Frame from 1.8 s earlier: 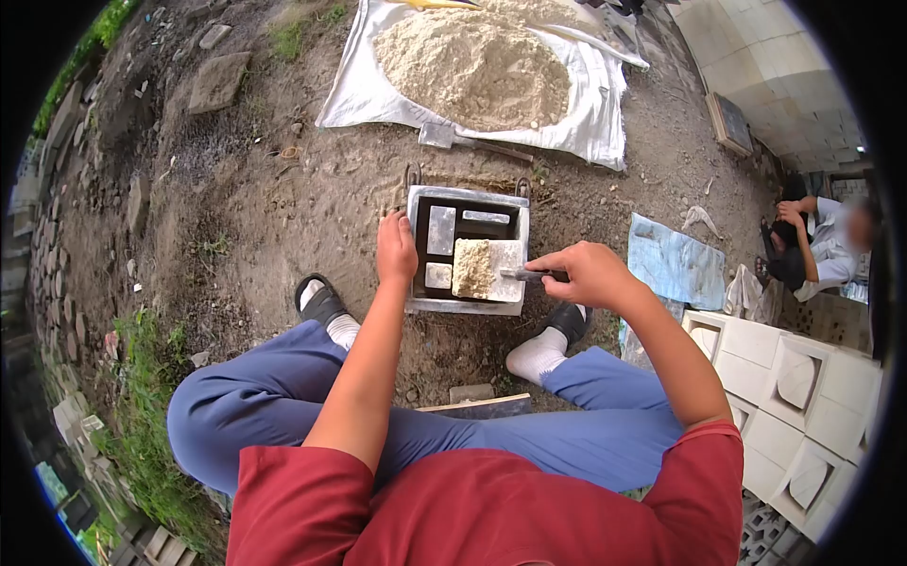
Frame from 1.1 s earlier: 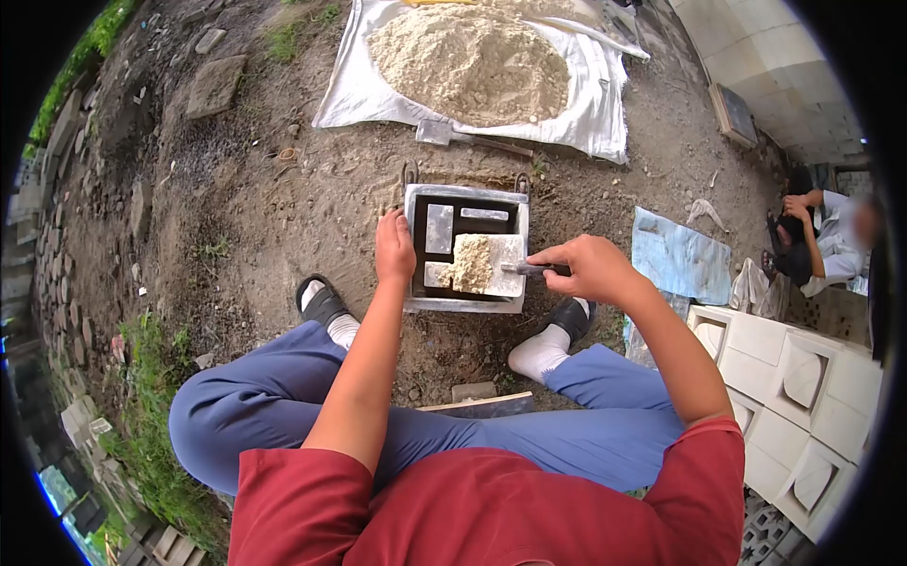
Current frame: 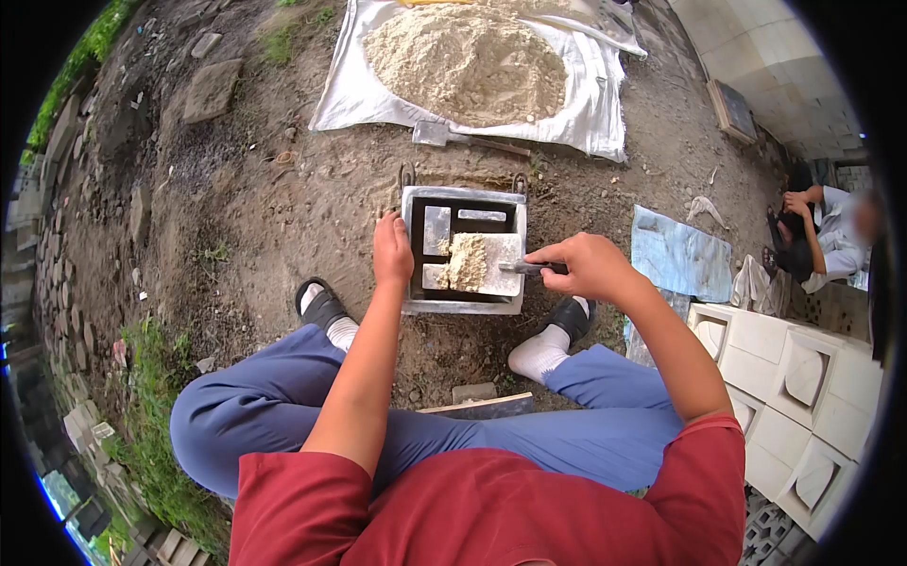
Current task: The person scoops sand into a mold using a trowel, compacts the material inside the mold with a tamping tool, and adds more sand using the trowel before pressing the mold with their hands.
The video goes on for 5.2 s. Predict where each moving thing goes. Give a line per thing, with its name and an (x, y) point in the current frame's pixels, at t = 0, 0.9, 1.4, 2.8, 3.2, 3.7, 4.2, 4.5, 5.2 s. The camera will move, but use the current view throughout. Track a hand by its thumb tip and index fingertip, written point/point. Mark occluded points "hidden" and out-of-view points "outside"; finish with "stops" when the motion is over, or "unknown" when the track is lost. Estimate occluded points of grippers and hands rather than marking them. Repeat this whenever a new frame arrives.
square metal trowel with dark handle: (497, 265) (497, 258) (493, 253) (487, 245) (489, 251) (479, 248) (481, 259) (475, 270) (469, 282)
right hand: (549, 275)/(533, 261) (546, 267)/(532, 255) (539, 258)/(524, 246) (525, 247)/(513, 236) (525, 252)/(514, 241) (528, 251)/(515, 237) (520, 263)/(506, 251) (516, 277)/(501, 264) (508, 296)/(497, 284)

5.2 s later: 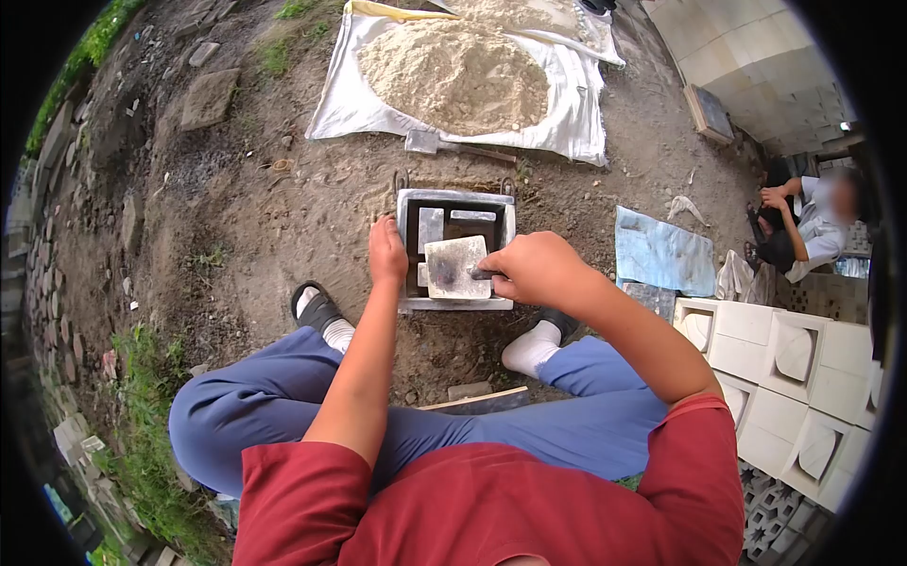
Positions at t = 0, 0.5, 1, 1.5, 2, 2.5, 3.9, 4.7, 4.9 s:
square metal trowel with dark handle: (466, 270) (484, 275) (488, 281) (476, 278) (488, 284) (491, 287) (466, 288) (476, 298) (467, 293)
left hand: (388, 221)/(391, 216) (389, 221)/(393, 218) (392, 221)/(397, 220) (393, 221)/(394, 218) (415, 267)/(415, 239) (419, 289)/(426, 261) stops
right hand: (504, 281)/(493, 272) (536, 295)/(522, 279) (538, 306)/(527, 288) (526, 308)/(517, 290) (536, 312)/(526, 295) (535, 317)/(525, 300) (504, 327)/(501, 308) (509, 339)/(507, 317) (498, 337)/(497, 315)

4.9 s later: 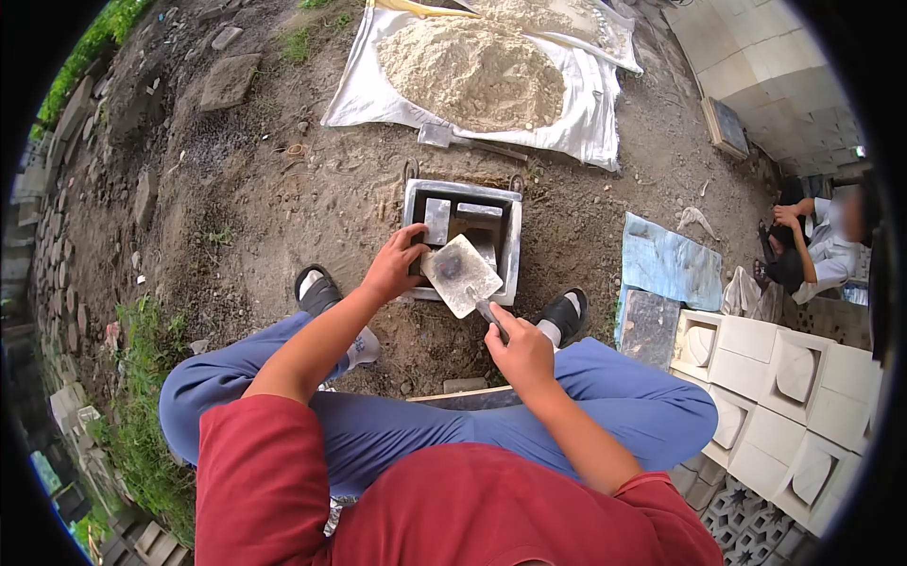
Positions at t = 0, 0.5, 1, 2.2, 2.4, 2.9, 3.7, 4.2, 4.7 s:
square metal trowel with dark handle: (466, 283) (465, 296) (460, 283) (467, 288) (466, 284) (468, 288) (486, 270) (493, 272) (500, 269)
left hand: (422, 278)/(427, 253) (419, 275)/(425, 252) (419, 276)/(425, 252) (420, 279)/(425, 251) (421, 277)/(425, 251) (420, 278)/(425, 252) (428, 280)/(428, 252) (432, 251)/(425, 242) (438, 251)/(407, 204)
right hand: (495, 329)/(496, 307) (487, 343)/(490, 321) (481, 336)/(484, 316) (494, 336)/(497, 317) (491, 332)/(495, 313) (494, 333)/(499, 313) (508, 322)/(515, 303) (516, 321)/(524, 303) (528, 314)/(535, 292)

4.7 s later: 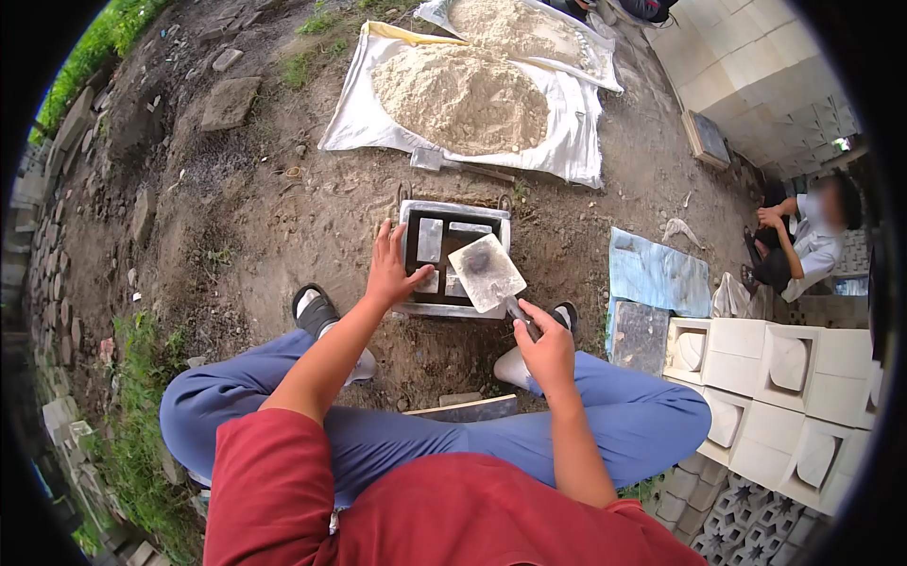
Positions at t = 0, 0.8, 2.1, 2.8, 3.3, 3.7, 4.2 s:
square metal trowel with dark handle: (492, 280) (489, 252) (539, 210) (542, 196) (529, 172) (508, 132) (504, 134)
left hand: (431, 267)/(402, 223) (417, 232)/(392, 212) (442, 262)/(431, 207) (441, 266)/(425, 211) (442, 206)/(430, 183) (441, 203)/(428, 188) (442, 202)/(429, 191)
right hand: (520, 321)/(526, 301) (529, 282)/(529, 265) (574, 230)/(574, 222) (566, 210)/(562, 205) (550, 197)/(551, 194) (528, 157)/(532, 150) (488, 174)/(487, 164)

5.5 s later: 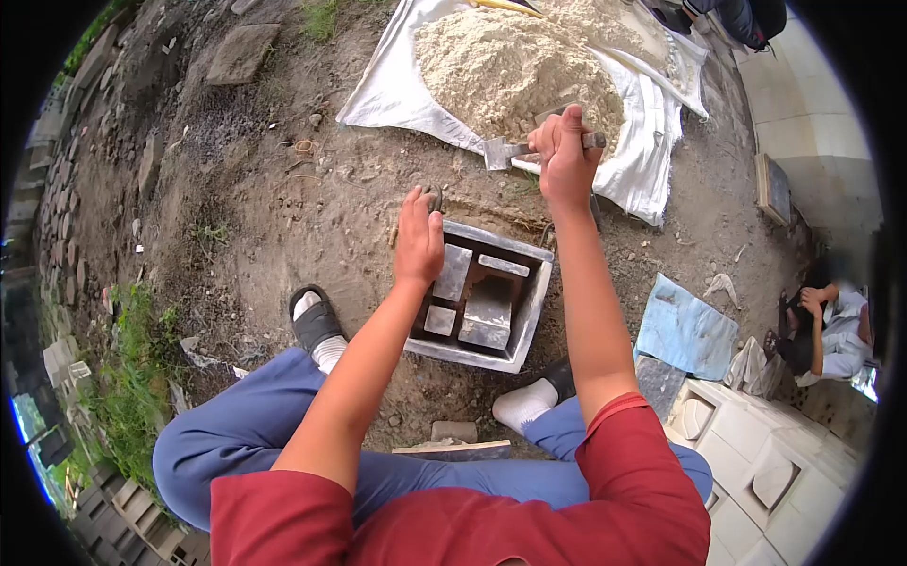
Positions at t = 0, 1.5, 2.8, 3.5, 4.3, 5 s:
tamping tool with flat metal head: (536, 149) (453, 337) (452, 326) (441, 319) stops
left hand: (433, 213)/(430, 196) (397, 275)/(403, 268) (399, 277)/(405, 276) stops
right hand: (577, 107)/(564, 151) (431, 333)/(448, 343) (442, 321)/(455, 328) (427, 315)/(433, 320) (419, 323)/(433, 331) (418, 313)/(434, 327)

